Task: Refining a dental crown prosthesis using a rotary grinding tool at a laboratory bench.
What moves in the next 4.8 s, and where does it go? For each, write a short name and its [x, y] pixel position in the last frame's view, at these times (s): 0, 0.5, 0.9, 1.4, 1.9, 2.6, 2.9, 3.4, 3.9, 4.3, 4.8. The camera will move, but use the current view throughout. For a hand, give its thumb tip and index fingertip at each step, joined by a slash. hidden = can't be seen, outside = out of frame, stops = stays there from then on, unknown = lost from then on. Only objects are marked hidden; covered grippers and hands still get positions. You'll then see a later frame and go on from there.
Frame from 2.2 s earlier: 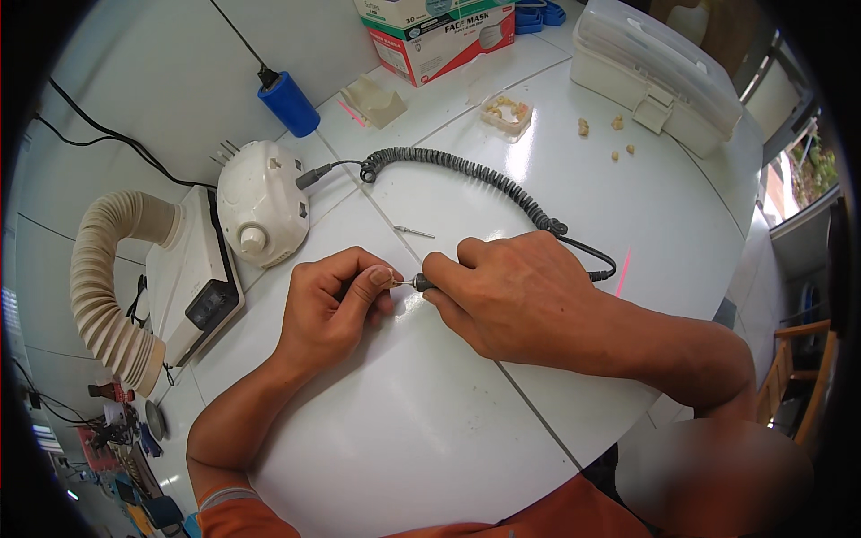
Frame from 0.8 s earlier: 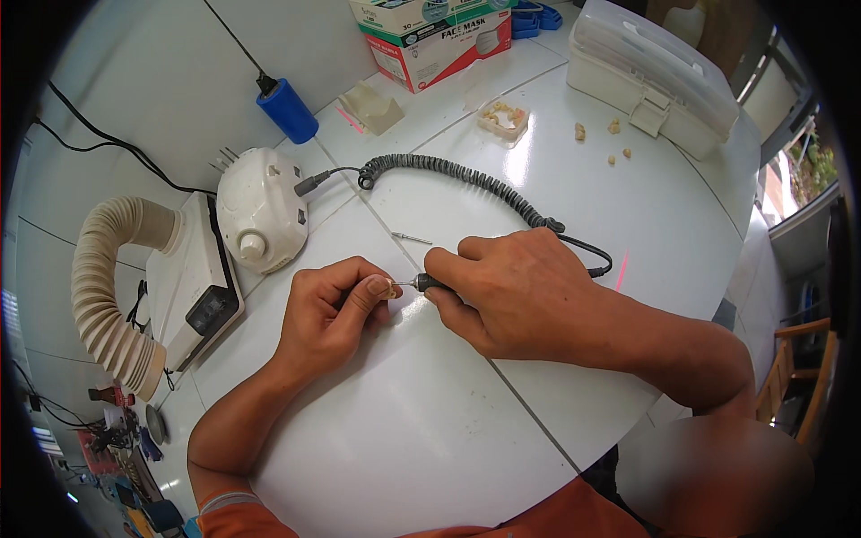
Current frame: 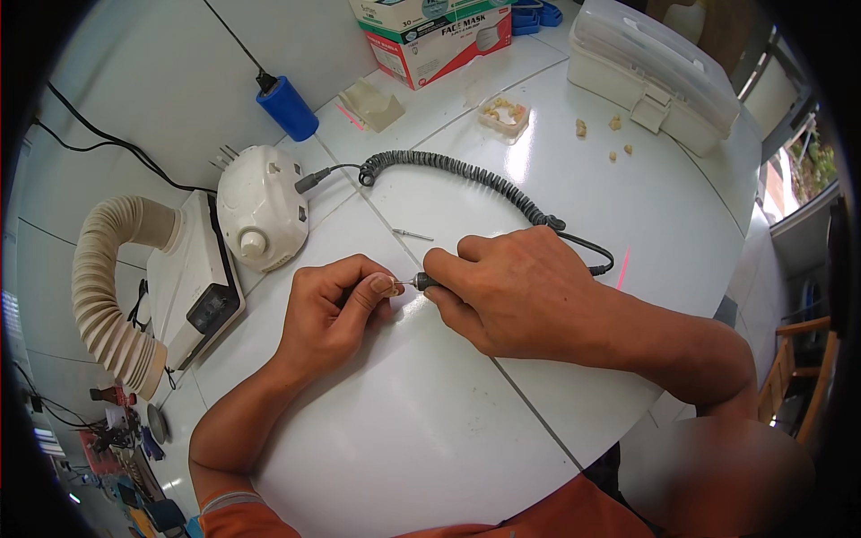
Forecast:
ivory dental crown prosthesis: [396, 285] [394, 284] [391, 282] [386, 284] [383, 281] [388, 278] [380, 275] [383, 273] [392, 277] [393, 288] [391, 284]
left hand: [385, 275]/[392, 295] [383, 271]/[391, 292] [383, 272]/[390, 291] [377, 269]/[389, 290] [375, 267]/[388, 286] [377, 266]/[388, 288] [373, 260]/[388, 282] [375, 258]/[385, 282] [380, 264]/[391, 284] stops

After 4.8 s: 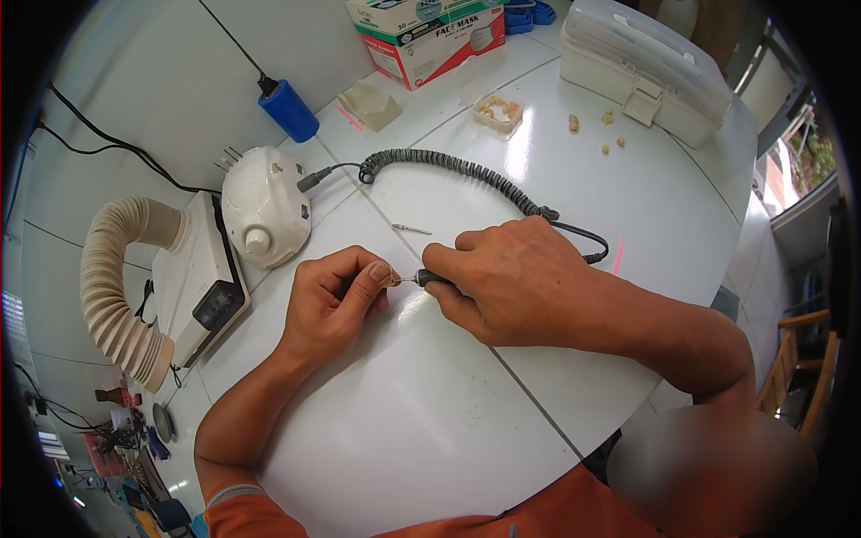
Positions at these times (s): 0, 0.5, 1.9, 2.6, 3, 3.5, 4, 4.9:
black rotary grinding handpiece with coiled cord: [428, 278] [451, 238] [461, 241] [457, 261] [454, 267] [453, 273] [457, 272] [463, 267]
ivory dental crown prosthesis: [391, 278] [373, 261] [392, 265] [408, 270] [410, 274] [411, 283] [414, 282] [410, 276]
left hand: [383, 262]/[392, 284] [361, 258]/[379, 261] [390, 279]/[400, 247] [404, 289]/[414, 258] [403, 294]/[417, 267] [408, 298]/[421, 274] stops
right hand: [442, 292]/[461, 278] [454, 253]/[471, 247] [462, 254]/[480, 247] [460, 277]/[471, 262] [461, 279]/[470, 265] [459, 286]/[471, 269] [463, 285]/[476, 269] [465, 282]/[473, 266]

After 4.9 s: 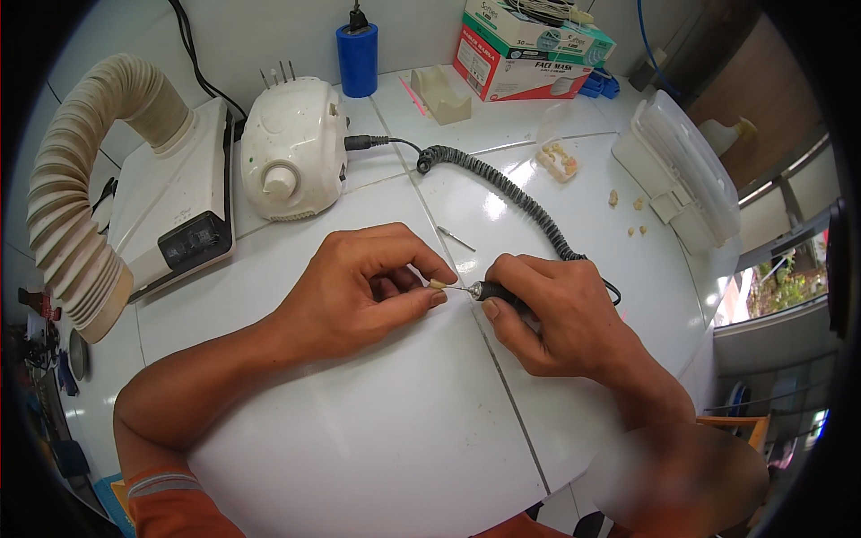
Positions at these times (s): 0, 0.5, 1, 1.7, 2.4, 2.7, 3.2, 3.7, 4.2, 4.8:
left hand: [432, 302]/[447, 283] [429, 294]/[443, 268] [431, 300]/[442, 271] [434, 301]/[444, 275] [431, 303]/[440, 277] stops

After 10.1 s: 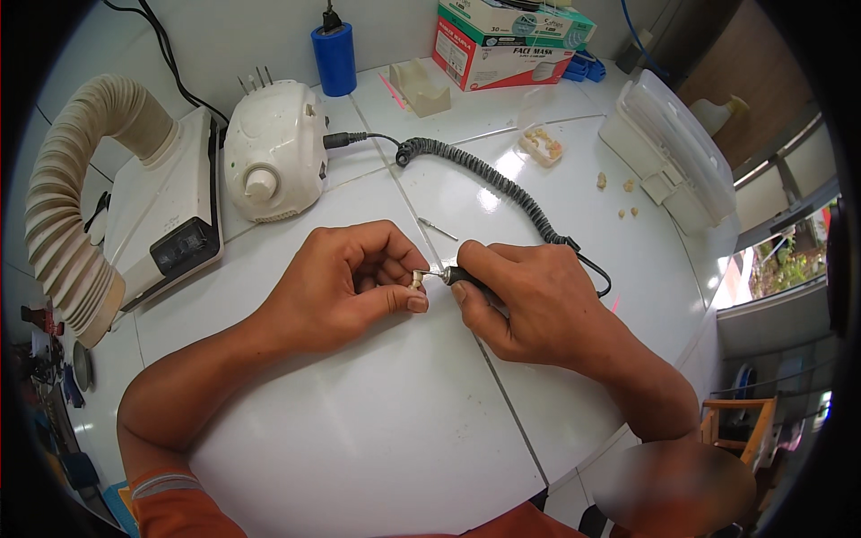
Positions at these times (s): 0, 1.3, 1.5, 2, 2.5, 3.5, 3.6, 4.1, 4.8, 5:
left hand: [410, 299]/[417, 275] [426, 302]/[408, 278] [425, 303]/[407, 279] [425, 304]/[409, 279] [425, 306]/[397, 278] stops

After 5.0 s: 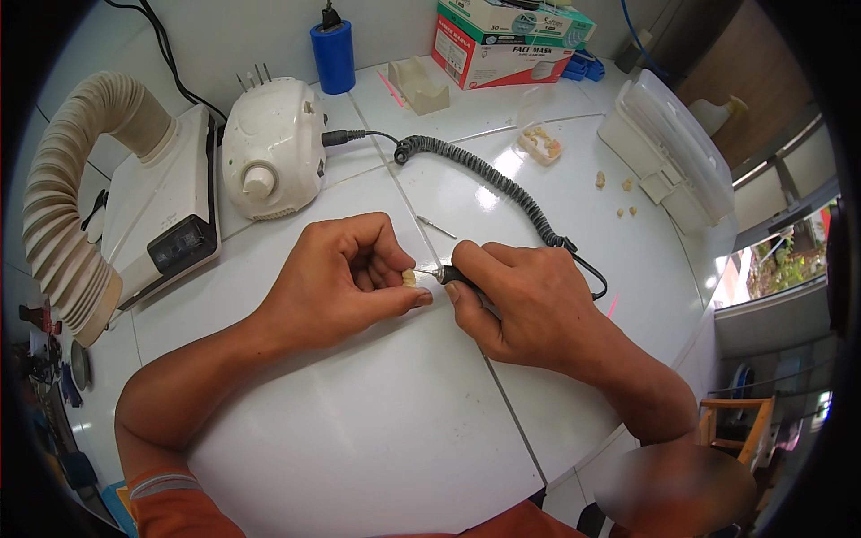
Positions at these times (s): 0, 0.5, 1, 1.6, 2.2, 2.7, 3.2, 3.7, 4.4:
black rotary grinding handpiece with coiled cord: [451, 274] [458, 268] [470, 271] stops
left hand: [424, 304]/[392, 278] [422, 302]/[403, 276] [410, 290]/[413, 281] [403, 286]/[407, 282] unknown
right hand: [456, 290]/[473, 279] [460, 286]/[476, 276] [480, 284]/[491, 276] [471, 289]/[479, 271] stops

